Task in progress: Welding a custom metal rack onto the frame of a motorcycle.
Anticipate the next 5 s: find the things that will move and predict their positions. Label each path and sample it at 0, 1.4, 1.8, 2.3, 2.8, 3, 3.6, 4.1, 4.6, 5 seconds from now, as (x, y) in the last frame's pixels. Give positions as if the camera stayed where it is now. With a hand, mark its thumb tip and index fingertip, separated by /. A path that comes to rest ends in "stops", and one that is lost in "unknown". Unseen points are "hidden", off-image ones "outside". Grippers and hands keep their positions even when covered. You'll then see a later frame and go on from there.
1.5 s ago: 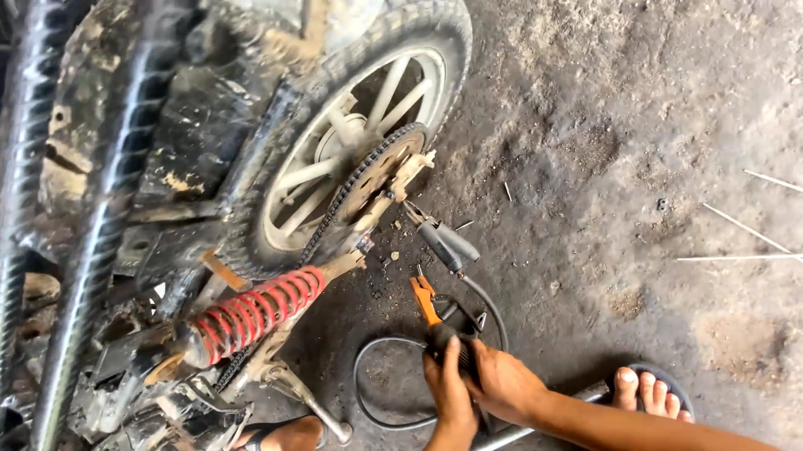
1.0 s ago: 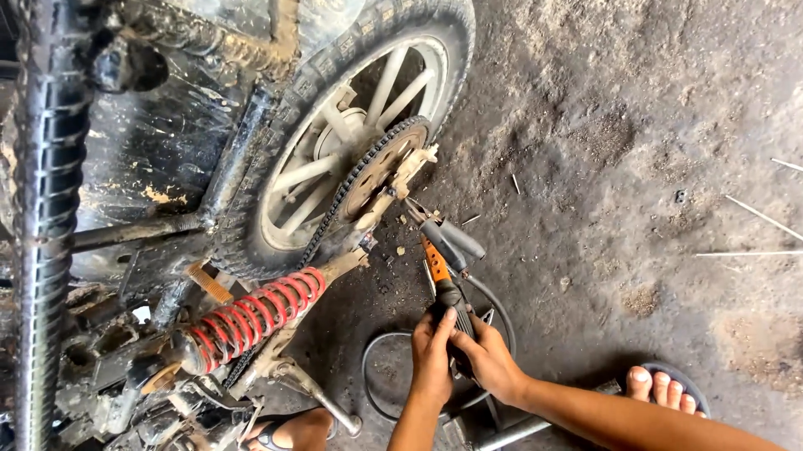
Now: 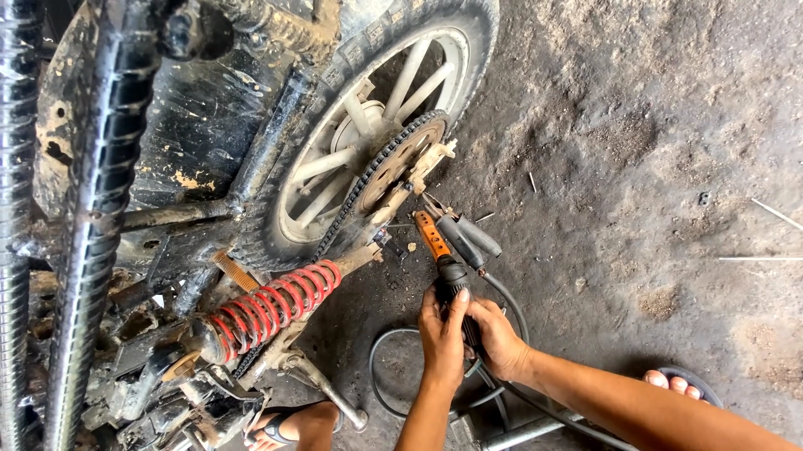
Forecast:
orange and black electrode holder: (445, 261) (444, 265) (444, 264) (447, 262) (444, 262) (441, 264) (427, 270) (436, 266) (471, 289) (449, 277)
short welding rod stub: (400, 225) hidden hidden hidden (400, 227) (398, 229) hidden hidden hidden (402, 249)
left hand: (461, 293)/(457, 281) (461, 296)/(449, 279) (460, 295)/(448, 282) (463, 296)/(456, 284) (461, 295)/(452, 283) (460, 295)/(450, 284) (442, 300)/(451, 285) (452, 297)/(463, 286) (490, 317)/(487, 326) (438, 298)/(456, 307)
right hand: (461, 298)/(447, 313) (460, 302)/(450, 319) (461, 301)/(451, 315) (460, 306)/(446, 314) (462, 302)/(449, 317) (458, 303)/(447, 318) (441, 319)/(448, 309) (457, 312)/(456, 303) (479, 327)/(468, 331) (471, 299)/(464, 325)

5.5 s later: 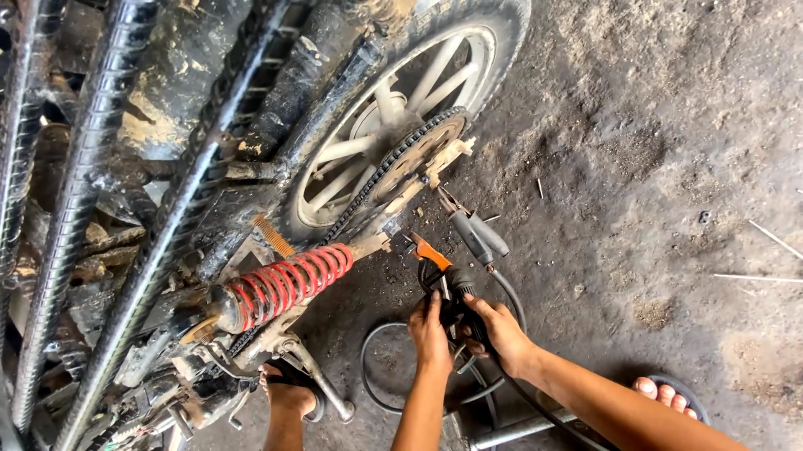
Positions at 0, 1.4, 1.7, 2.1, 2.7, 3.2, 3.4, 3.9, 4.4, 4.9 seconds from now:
orange and black electrode holder: (453, 273) (438, 288) (445, 290) (435, 292) (439, 299) (432, 295) (429, 295) (437, 288) (431, 289) (427, 289)
short welding rod stub: (408, 238) (388, 264) (396, 265) hidden hidden hidden hidden hidden hidden hidden
left hand: (436, 293)/(446, 291) (429, 311)/(436, 314) (434, 317)/(446, 320) (421, 313)/(430, 311) (416, 305)/(427, 298) (410, 305)/(422, 298) (404, 307)/(416, 298) (422, 294)/(445, 313) (404, 300)/(428, 302) (400, 303)/(413, 294)
right hand: (470, 295)/(467, 322) (460, 312)/(467, 323) (477, 311)/(488, 311) (465, 303)/(482, 320) (462, 308)/(470, 321) (458, 305)/(463, 315) (458, 305)/(463, 315) (458, 302)/(463, 312) stops

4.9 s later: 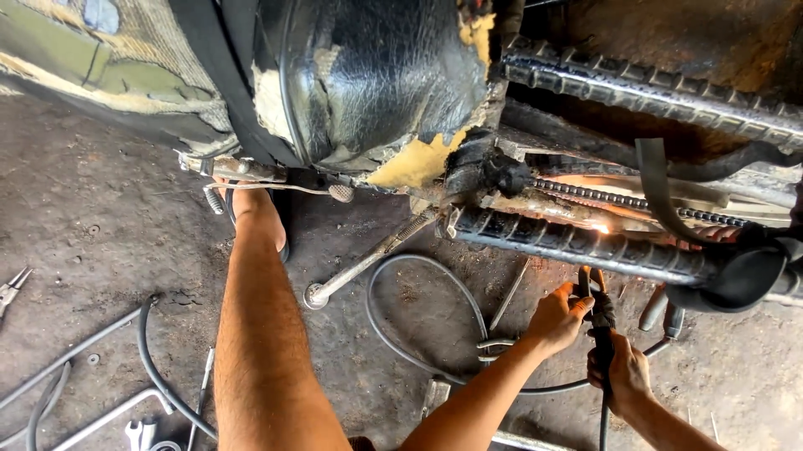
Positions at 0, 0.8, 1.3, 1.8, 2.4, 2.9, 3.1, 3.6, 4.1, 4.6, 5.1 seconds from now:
orange and black electrode holder: (601, 306) (601, 308) (602, 305) (602, 302) (569, 298) (569, 304) (537, 334) (560, 297) (560, 298) (587, 301) (590, 350)
short welding rod stub: hidden hidden hidden hidden hidden hidden (518, 276) hidden hidden hidden (540, 248)
left hand: (593, 300)/(586, 297) (588, 301)/(581, 299) (593, 302)/(585, 302) (583, 303)/(577, 302) (556, 290)/(540, 291) (585, 302)/(577, 312) (549, 334)/(550, 349) (579, 319)/(576, 306) (580, 331)/(570, 321) (595, 335)/(593, 333) (631, 434)/(627, 426)
right hand: (612, 333)/(591, 339) (612, 332)/(590, 336) (617, 334)/(598, 342) (601, 333)/(598, 348) (570, 326)/(568, 343) (562, 329)/(559, 348) (539, 364)/(538, 386) (574, 335)/(565, 339) (577, 329)/(571, 353) (591, 328)/(578, 347) (621, 399)/(625, 410)

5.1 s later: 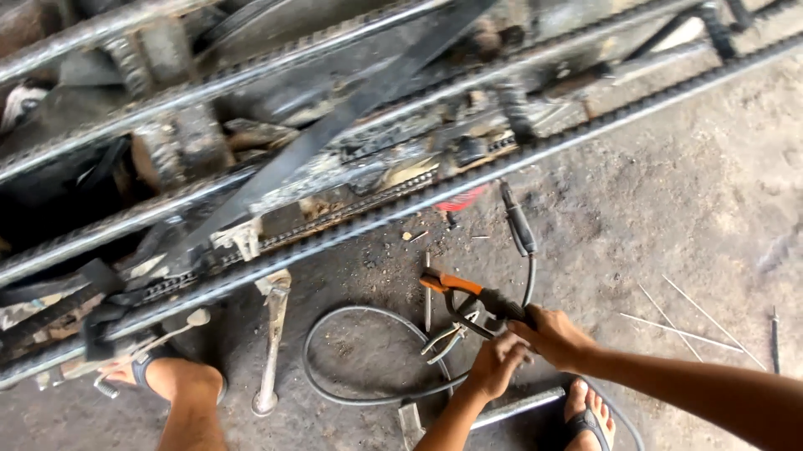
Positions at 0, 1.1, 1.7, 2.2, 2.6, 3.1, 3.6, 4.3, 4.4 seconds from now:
orange and black electrode holder: (483, 296) (555, 305) (555, 305) (563, 309) (561, 307) (619, 319) (580, 332) (554, 345) (551, 345)
long welding rod: (680, 332) (693, 331) (654, 298) (495, 302) (485, 305) (512, 302) (490, 294) (476, 300) (474, 302)
left hand: (524, 347)/(533, 340) (486, 310)/(492, 308) (620, 324)/(620, 300) (470, 341)/(469, 334) (471, 340)/(457, 334) (476, 321)/(480, 309) (464, 311)/(460, 308) (452, 316)/(448, 318) (450, 314)/(447, 321)
right hand: (516, 321)/(533, 326) (638, 324)/(642, 313) (615, 315)/(614, 310) (575, 319)/(591, 314) (565, 323)/(569, 323) (642, 342)/(605, 307) (597, 338)/(568, 348) (565, 357)/(560, 336) (561, 357)/(558, 336)

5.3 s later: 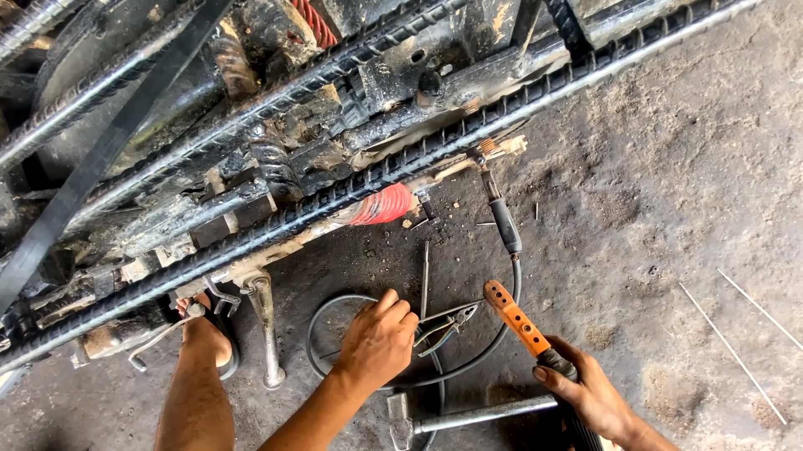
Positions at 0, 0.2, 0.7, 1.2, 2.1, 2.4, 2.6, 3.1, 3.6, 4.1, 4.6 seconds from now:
orange and black electrode holder: (543, 352) (543, 352) (543, 353) (544, 354) (546, 346) (549, 342) (545, 346) (544, 348) (529, 346) (527, 363) (535, 360)
long welding rod: (418, 321) (418, 321) (414, 321) (410, 329) (409, 323) (415, 331) (415, 334) (413, 325) (402, 317) (385, 329) (376, 329)
left hand: (411, 325)/(407, 331) (407, 324)/(404, 330) (408, 328)/(403, 332) (410, 332)/(405, 330) (403, 325)/(396, 332) (408, 332)/(405, 336) (412, 336)/(408, 341) (402, 330)/(402, 330) (391, 323)/(396, 322) (388, 336)/(387, 340) (380, 329)/(381, 334)
right hand: (541, 373)/(548, 341) (546, 371)/(557, 342) (543, 375)/(551, 343) (540, 375)/(546, 341) (549, 361)/(555, 346) (558, 356)/(550, 350) (547, 363)/(553, 344) (545, 365)/(555, 344) (534, 369)/(539, 334) (538, 397)/(522, 352) (528, 410)/(522, 349)

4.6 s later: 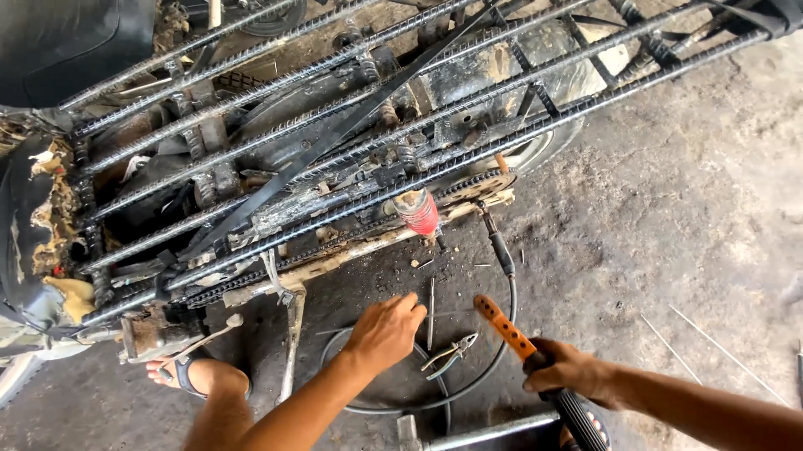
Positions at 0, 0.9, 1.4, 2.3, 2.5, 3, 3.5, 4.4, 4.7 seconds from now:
orange and black electrode holder: (531, 356) (503, 378) (504, 375) (501, 375) (500, 377) (499, 388) (496, 389) stops
long welding rod: (408, 318) (396, 317) (396, 316) (394, 320) (393, 320) (383, 317) (381, 324) (381, 323) (376, 320)
left hand: (411, 318)/(411, 322) (392, 321)/(396, 313) (395, 319)/(398, 312) (391, 326)/(396, 316) (392, 323)/(394, 314) (380, 325)/(388, 312) (379, 331)/(389, 324) stops
right hand: (529, 390)/(520, 352) (501, 398)/(495, 318) (504, 393)/(499, 313) (503, 389)/(493, 313) (503, 389)/(493, 313) (502, 399)/(486, 329) (501, 400)/(483, 334) (500, 397)/(481, 330) (498, 398)/(481, 325)

